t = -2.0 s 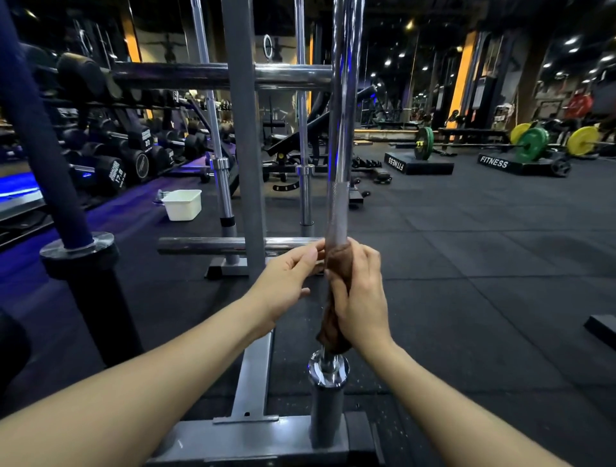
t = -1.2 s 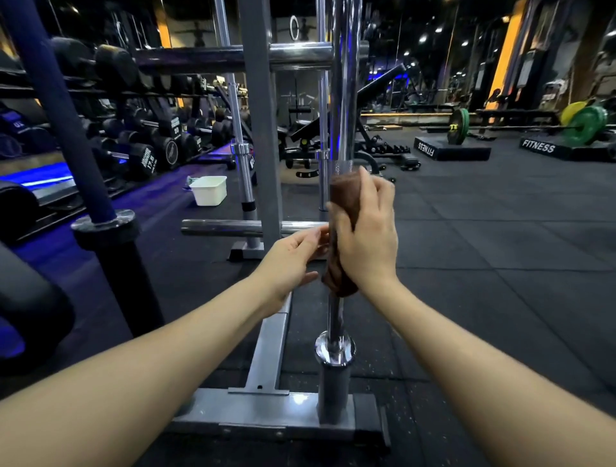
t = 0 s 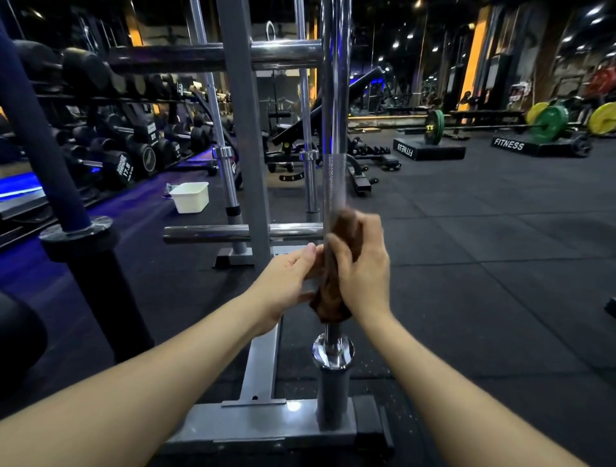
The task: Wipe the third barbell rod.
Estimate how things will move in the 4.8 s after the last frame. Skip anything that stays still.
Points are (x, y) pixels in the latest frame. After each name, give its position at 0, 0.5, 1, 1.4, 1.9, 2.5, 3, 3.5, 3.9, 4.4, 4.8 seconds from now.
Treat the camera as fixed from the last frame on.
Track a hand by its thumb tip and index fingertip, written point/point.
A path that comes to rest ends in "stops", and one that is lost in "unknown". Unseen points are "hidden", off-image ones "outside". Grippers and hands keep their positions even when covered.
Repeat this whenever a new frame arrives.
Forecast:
brown towel: (337, 267) (378, 337) (386, 310) (397, 287) (339, 192) (332, 201) (336, 240) (334, 246) (335, 242) (337, 262) (339, 288)
left hand: (313, 243)/(336, 247) (334, 289)/(335, 291) (386, 294)/(368, 281) (382, 255)/(399, 259) (305, 204)/(327, 207) (308, 222)/(333, 236) (302, 218)/(328, 235) (303, 226)/(327, 239) (305, 235)/(329, 247) (307, 255)/(332, 262) (310, 260)/(333, 263)
right hand: (330, 234)/(343, 218) (382, 281)/(389, 289) (397, 277)/(412, 263) (392, 264)/(410, 232) (319, 171)/(346, 149) (323, 181)/(342, 168) (325, 218)/(342, 203) (327, 222)/(339, 210) (332, 209)/(347, 203) (333, 237)/(345, 226) (335, 254)/(342, 250)

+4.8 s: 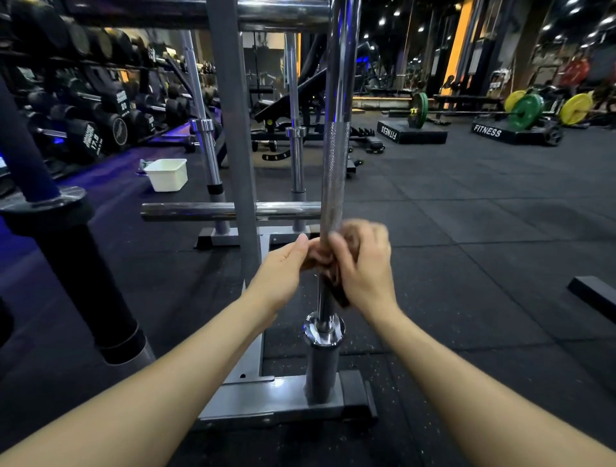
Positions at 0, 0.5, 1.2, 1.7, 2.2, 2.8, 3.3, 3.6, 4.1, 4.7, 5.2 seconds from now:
brown towel: (334, 265) (327, 246) (325, 279) (324, 298) (325, 288) (328, 321) (331, 325) (333, 318) (376, 330) (379, 325) (380, 281)
left hand: (305, 236)/(328, 240) (302, 238)/(326, 245) (305, 242)/(326, 242) (307, 257)/(328, 259) (308, 270)/(329, 278) (310, 276)/(330, 275) (310, 278)/(330, 276) (310, 275)/(332, 280) (312, 289)/(317, 294) (369, 305)/(372, 301) (310, 267)/(305, 253)
right hand: (330, 231)/(338, 227) (332, 218)/(338, 216) (328, 257)/(330, 251) (325, 275)/(329, 270) (326, 267)/(330, 262) (326, 300)/(333, 293) (326, 304)/(335, 299) (326, 292)/(333, 286) (374, 296)/(385, 302) (386, 320)/(379, 299) (375, 250)/(393, 222)

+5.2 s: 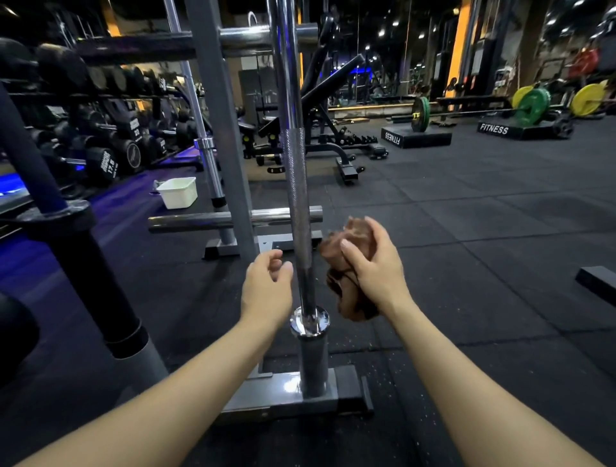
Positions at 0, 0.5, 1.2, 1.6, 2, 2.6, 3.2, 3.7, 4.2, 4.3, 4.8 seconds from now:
brown towel: (350, 270) (312, 285) (304, 268) (300, 256) (308, 283) (308, 281) (307, 290) (309, 305) (328, 341) (324, 333) (329, 327)
left hand: (284, 259)/(281, 247) (286, 252)/(300, 245) (279, 248)/(298, 247) (278, 241)/(300, 250) (280, 243)/(302, 249) (279, 247)/(299, 246) (282, 247)/(301, 248) (285, 262)/(301, 261) (287, 271)/(304, 269) (287, 269)/(306, 268) (291, 291)/(307, 290)
right hand: (342, 241)/(361, 215) (299, 257)/(313, 228) (293, 238)/(313, 212) (295, 216)/(312, 213) (296, 243)/(315, 239) (303, 240)/(312, 231) (297, 265)/(313, 240) (300, 277)/(309, 252) (305, 310)/(313, 301) (304, 300)/(316, 290) (309, 308)/(307, 285)

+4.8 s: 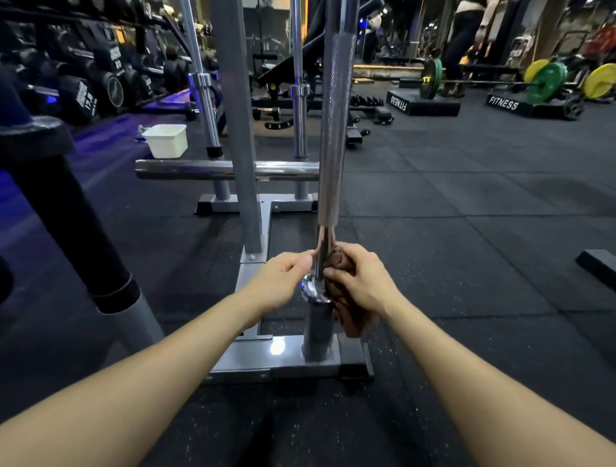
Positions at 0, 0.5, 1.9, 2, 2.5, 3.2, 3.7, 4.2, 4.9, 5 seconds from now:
brown towel: (346, 294) (367, 323) (336, 344) (313, 335) (287, 311) (308, 312) (289, 318) (290, 330) (305, 354) (301, 354)
left hand: (309, 252)/(325, 253) (310, 274)/(315, 288) (304, 293)/(310, 296) (313, 291)/(316, 292) (293, 272)/(280, 261) (325, 280)/(319, 252) (323, 294)/(315, 278) (322, 314)/(317, 283) (337, 326)/(336, 305) (332, 327)/(335, 303)
right hand: (325, 272)/(323, 247) (334, 302)/(333, 290) (318, 304)/(324, 295) (313, 291)/(313, 290) (347, 255)/(335, 268) (342, 267)/(337, 271) (329, 278)/(329, 274) (332, 284)/(328, 283) (360, 296)/(343, 278) (361, 296)/(344, 277)

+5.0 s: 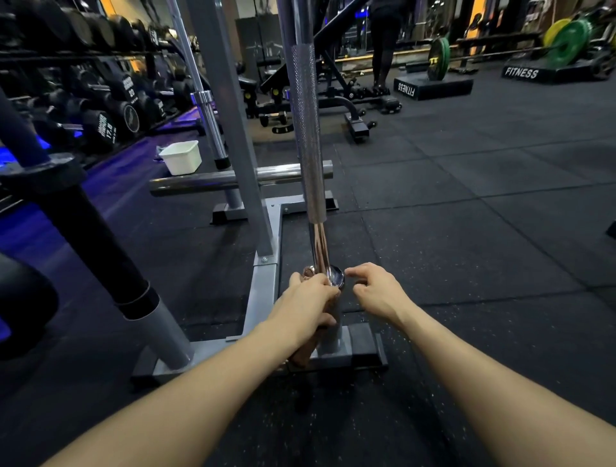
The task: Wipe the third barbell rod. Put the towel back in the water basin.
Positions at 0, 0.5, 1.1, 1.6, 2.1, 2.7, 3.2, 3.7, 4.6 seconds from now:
brown towel: (305, 345) (274, 345) (293, 317) (292, 320) (288, 338) (106, 49) hidden hidden outside
left hand: (333, 317)/(335, 295) (303, 321)/(300, 288) (305, 306)/(316, 284) (307, 290)/(310, 278) (314, 309)/(322, 293) outside/(193, 5) unknown
right hand: (359, 286)/(343, 269) (355, 285)/(336, 265) (355, 284)/(333, 270) (351, 281)/(330, 267) (364, 284)/(350, 267) (358, 32)/(340, 60) unknown

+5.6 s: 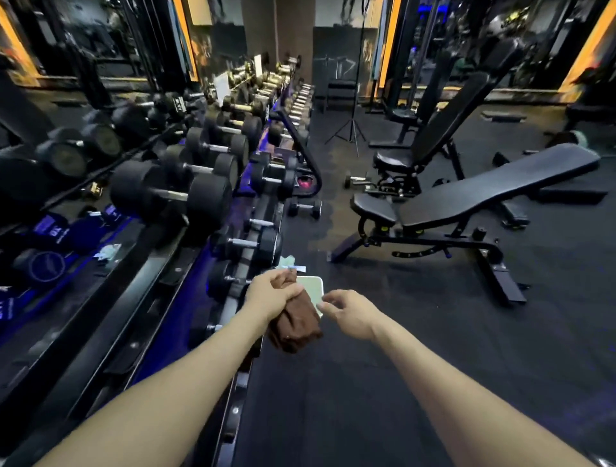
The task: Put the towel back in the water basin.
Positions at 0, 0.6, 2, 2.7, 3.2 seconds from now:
brown towel: (294, 318) (312, 211) (301, 258) (314, 312) (316, 316)
left hand: (304, 288)/(292, 271) (302, 202)/(299, 196) (297, 267)/(293, 273) (313, 316)/(308, 322) (316, 320)/(310, 324)
right hand: (316, 304)/(320, 302) (314, 205)/(317, 208) (298, 250)/(295, 250) (314, 306)/(312, 306) (321, 310)/(315, 314)

